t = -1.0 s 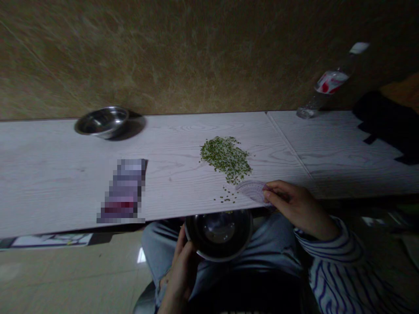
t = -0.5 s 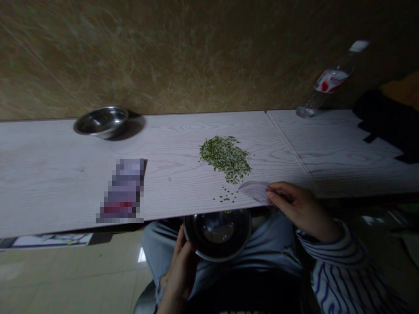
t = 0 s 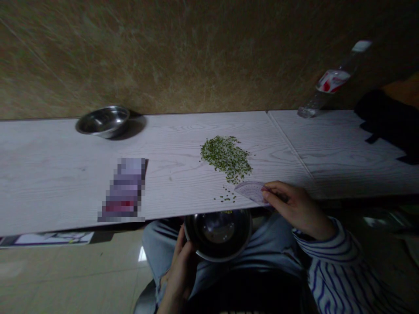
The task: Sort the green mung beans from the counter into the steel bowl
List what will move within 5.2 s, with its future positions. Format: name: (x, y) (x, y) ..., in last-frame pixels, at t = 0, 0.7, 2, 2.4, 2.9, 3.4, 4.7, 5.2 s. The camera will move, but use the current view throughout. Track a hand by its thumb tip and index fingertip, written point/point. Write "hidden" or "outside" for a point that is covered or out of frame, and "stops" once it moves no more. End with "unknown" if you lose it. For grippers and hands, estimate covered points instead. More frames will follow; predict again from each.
clear plastic protractor: (251, 191) (246, 193) (244, 181) (255, 178) (248, 185) (254, 188) (251, 184) (247, 184)
right hand: (263, 193)/(261, 195) (257, 193)/(253, 196) (250, 181)/(247, 182) (260, 177)/(258, 179) (256, 186)/(253, 187) (260, 187)/(258, 188) (256, 184)/(254, 185) (251, 183)/(249, 185)

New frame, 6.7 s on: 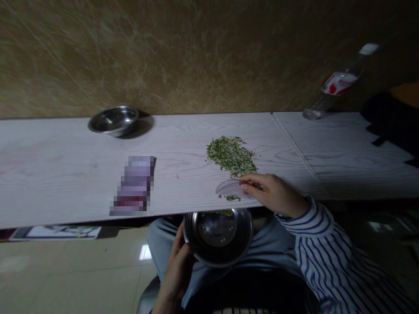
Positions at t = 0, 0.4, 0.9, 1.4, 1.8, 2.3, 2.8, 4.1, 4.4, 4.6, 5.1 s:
steel bowl with mung beans: (218, 234) (224, 232) (222, 234) (219, 237) (226, 250) (231, 255) (231, 248) (242, 229) stops
clear plastic protractor: (232, 188) (238, 190) (228, 181) (220, 201) (241, 194) (260, 195) (277, 183) (259, 153) (252, 184) (245, 176) (234, 160)
left hand: (195, 239)/(189, 216) (202, 239)/(196, 215) (198, 242)/(191, 217) (195, 249)/(189, 220) (195, 262)/(190, 232) (202, 263)/(197, 235) (201, 256)/(196, 230) (221, 234)/(209, 211) (219, 232)/(209, 212) stops
right hand: (243, 185)/(238, 186) (249, 193)/(246, 193) (237, 182)/(234, 182) (230, 198)/(225, 199) (253, 195)/(249, 193) (271, 197)/(267, 193) (289, 189)/(284, 183) (266, 154)/(263, 153) (262, 178)/(255, 177) (253, 171)/(246, 170) (241, 156)/(235, 156)

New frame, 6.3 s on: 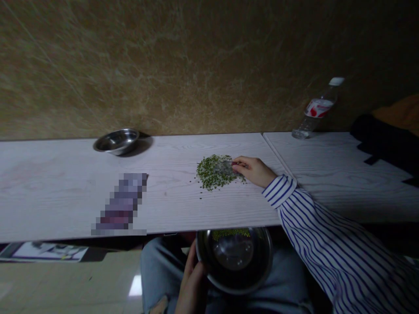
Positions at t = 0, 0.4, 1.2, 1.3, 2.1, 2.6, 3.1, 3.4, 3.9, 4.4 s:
clear plastic protractor: (227, 168) (231, 175) (238, 182) (245, 178) (257, 171) (253, 182) (252, 186) (255, 192) (259, 193) (264, 201)
right hand: (232, 167)/(229, 168) (238, 174)/(234, 175) (246, 180)/(243, 181) (250, 178)/(248, 179) (263, 169)/(264, 170) (260, 180)/(259, 181) (260, 186)/(259, 188) (260, 191)/(260, 192) (265, 193)/(265, 193) (273, 201)/(271, 201)

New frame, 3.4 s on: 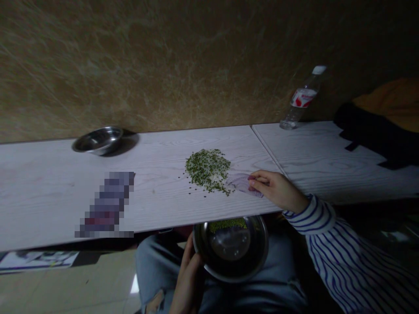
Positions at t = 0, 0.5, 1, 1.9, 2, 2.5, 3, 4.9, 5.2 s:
clear plastic protractor: (244, 183) (247, 184) (252, 191) (245, 194) (247, 194) (249, 199) (246, 194) (241, 185) (237, 190)
right hand: (248, 182)/(248, 183) (253, 183)/(253, 184) (259, 190)/(258, 191) (254, 193)/(253, 195) (255, 193)/(254, 195) (260, 197)/(258, 200) (255, 193)/(253, 195) (248, 184)/(246, 186) (246, 187)/(243, 189)

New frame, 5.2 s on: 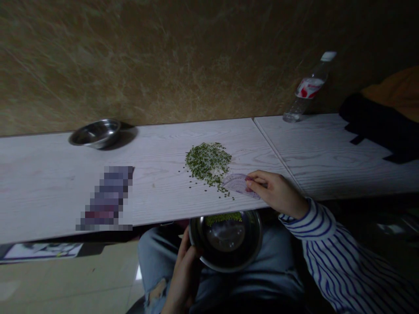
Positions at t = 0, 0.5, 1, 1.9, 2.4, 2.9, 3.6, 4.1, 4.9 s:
steel bowl with mung beans: (226, 237) (225, 237) (224, 238) (222, 238) (220, 239) (219, 239) (223, 238) (220, 239) (213, 240)
clear plastic protractor: (238, 184) (239, 179) (233, 183) (228, 180) (218, 184) (210, 183) (236, 181) (213, 194) (216, 184)
left hand: (201, 243)/(197, 220) (200, 244)/(196, 220) (199, 245)/(194, 220) (196, 247)/(192, 221) (194, 245)/(189, 220) (193, 247)/(188, 221) (197, 245)/(193, 219) (195, 247)/(190, 220) (187, 247)/(184, 222)
right hand: (247, 181)/(244, 183) (247, 178)/(244, 179) (241, 180)/(240, 182) (235, 178)/(233, 180) (228, 181)/(225, 183) (218, 180)/(213, 181) (242, 180)/(239, 180) (221, 193)/(217, 192) (224, 184)/(221, 184)

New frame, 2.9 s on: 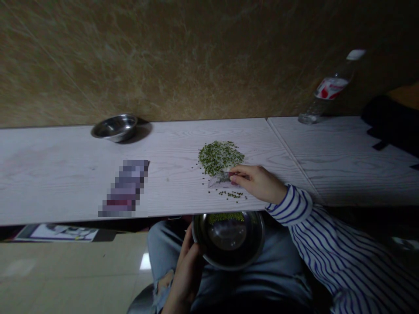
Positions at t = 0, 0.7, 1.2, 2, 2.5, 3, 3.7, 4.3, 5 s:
steel bowl with mung beans: (229, 236) (233, 236) (231, 237) (223, 237) (216, 235) (211, 234) (205, 233) stops
clear plastic protractor: (223, 181) (249, 181) (225, 192) (229, 183) (219, 174) (220, 173) (214, 169) (216, 170) (211, 171)
left hand: (204, 242)/(199, 217) (208, 241)/(203, 216) (206, 242)/(200, 216) (198, 242)/(194, 217) (192, 239)/(189, 215) (186, 239)/(184, 217) (180, 241)/(178, 217) stops
right hand: (231, 178)/(226, 179) (256, 180)/(252, 180) (234, 191)/(230, 190) (237, 182)/(234, 183) (226, 175)/(224, 176) (225, 173)/(224, 174) (220, 170)/(219, 171) (222, 170)/(220, 171) (218, 171)/(216, 172)

